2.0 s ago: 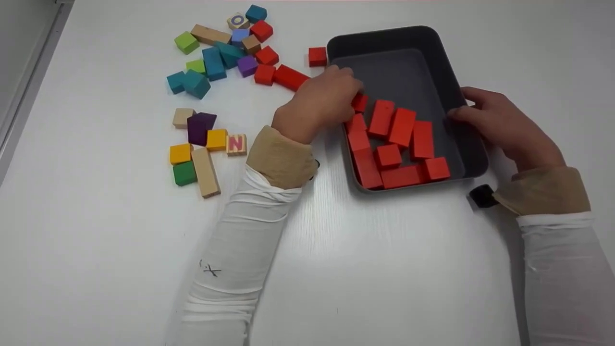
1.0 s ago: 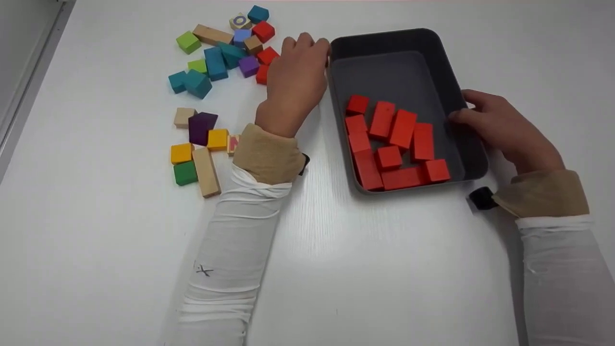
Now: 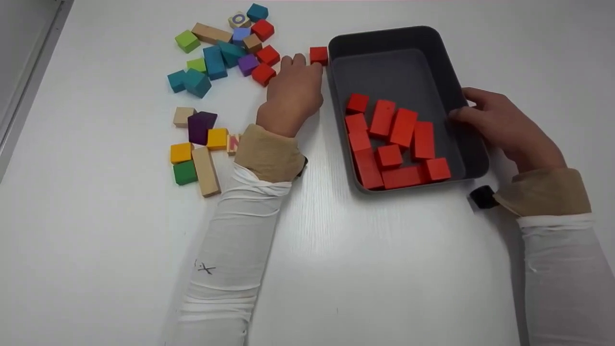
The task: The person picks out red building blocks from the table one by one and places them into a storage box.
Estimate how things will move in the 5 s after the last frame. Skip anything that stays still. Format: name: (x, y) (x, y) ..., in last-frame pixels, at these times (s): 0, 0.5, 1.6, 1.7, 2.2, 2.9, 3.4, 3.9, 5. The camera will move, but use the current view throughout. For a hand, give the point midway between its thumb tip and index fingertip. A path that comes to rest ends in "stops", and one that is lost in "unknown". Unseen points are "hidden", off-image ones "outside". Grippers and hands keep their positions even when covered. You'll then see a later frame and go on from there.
long red block: hidden hidden (349, 54) (351, 58) (351, 78) hidden hidden hidden (379, 108)
left hand: (323, 88) (321, 88) (357, 56) (360, 62) (357, 81) (360, 97) (374, 109) (382, 107) (382, 89)

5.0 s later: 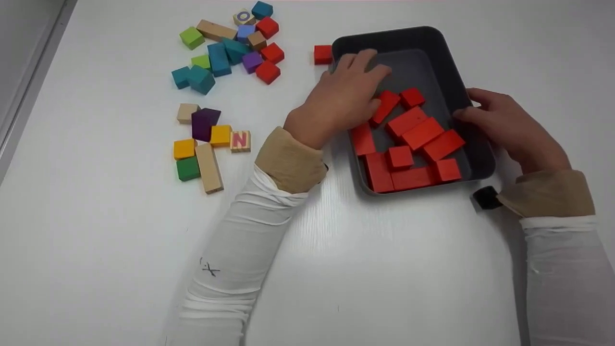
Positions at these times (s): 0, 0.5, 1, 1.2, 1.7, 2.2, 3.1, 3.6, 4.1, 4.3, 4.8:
red cube block: (268, 72) (268, 72) (268, 72) (268, 72) hidden hidden hidden hidden hidden hidden (351, 65)
left hand: (387, 88) (358, 64) (317, 66) (314, 75) (308, 79) (308, 80) (308, 85) (313, 86) (326, 67) (333, 64) (352, 67)

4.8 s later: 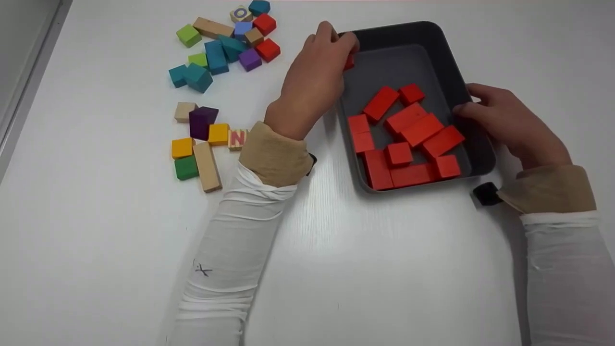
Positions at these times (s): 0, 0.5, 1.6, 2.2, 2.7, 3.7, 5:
red cube block: (349, 62) (362, 75) (371, 98) stops
left hand: (350, 64) (365, 73) (372, 102) (378, 99) (357, 55) (324, 83) (304, 70)

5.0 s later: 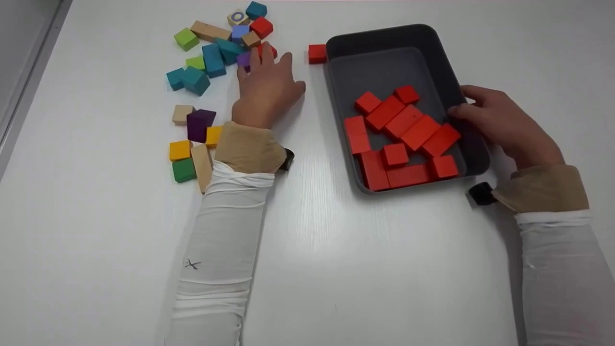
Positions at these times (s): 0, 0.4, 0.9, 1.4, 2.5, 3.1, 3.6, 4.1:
red cube block: (267, 52) (274, 55) (275, 53) (292, 72) (325, 63) (350, 88) (354, 102) hidden
left hand: (301, 73) (299, 73) (290, 73) (296, 76) (334, 67) (360, 93) (357, 104) (359, 106)

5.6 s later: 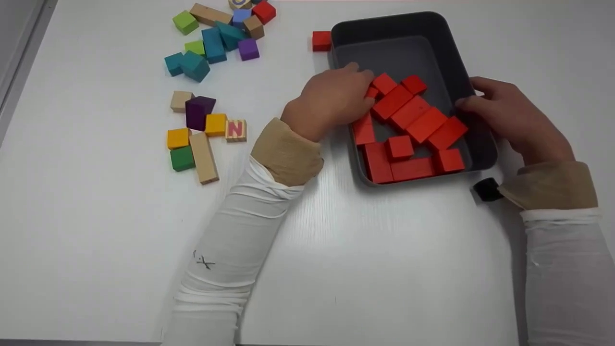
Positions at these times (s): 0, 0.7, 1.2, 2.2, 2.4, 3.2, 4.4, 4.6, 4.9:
red cube block: (321, 40) (321, 40) (321, 40) (321, 40) (321, 40) (320, 45) (330, 69) (331, 69) (331, 64)
left hand: (374, 93) (371, 74) (333, 40) (328, 63) (329, 64) (328, 64) (334, 71) stops

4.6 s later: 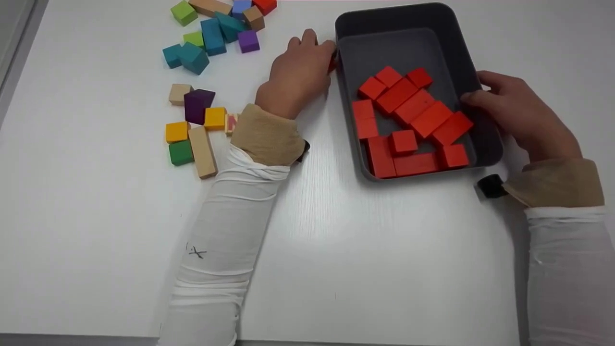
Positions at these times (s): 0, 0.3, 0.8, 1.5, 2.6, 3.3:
red cube block: (333, 62) (334, 56) (334, 47) (364, 51) hidden hidden
left hand: (336, 64) (336, 62) (339, 45) (368, 50) (367, 79) unknown

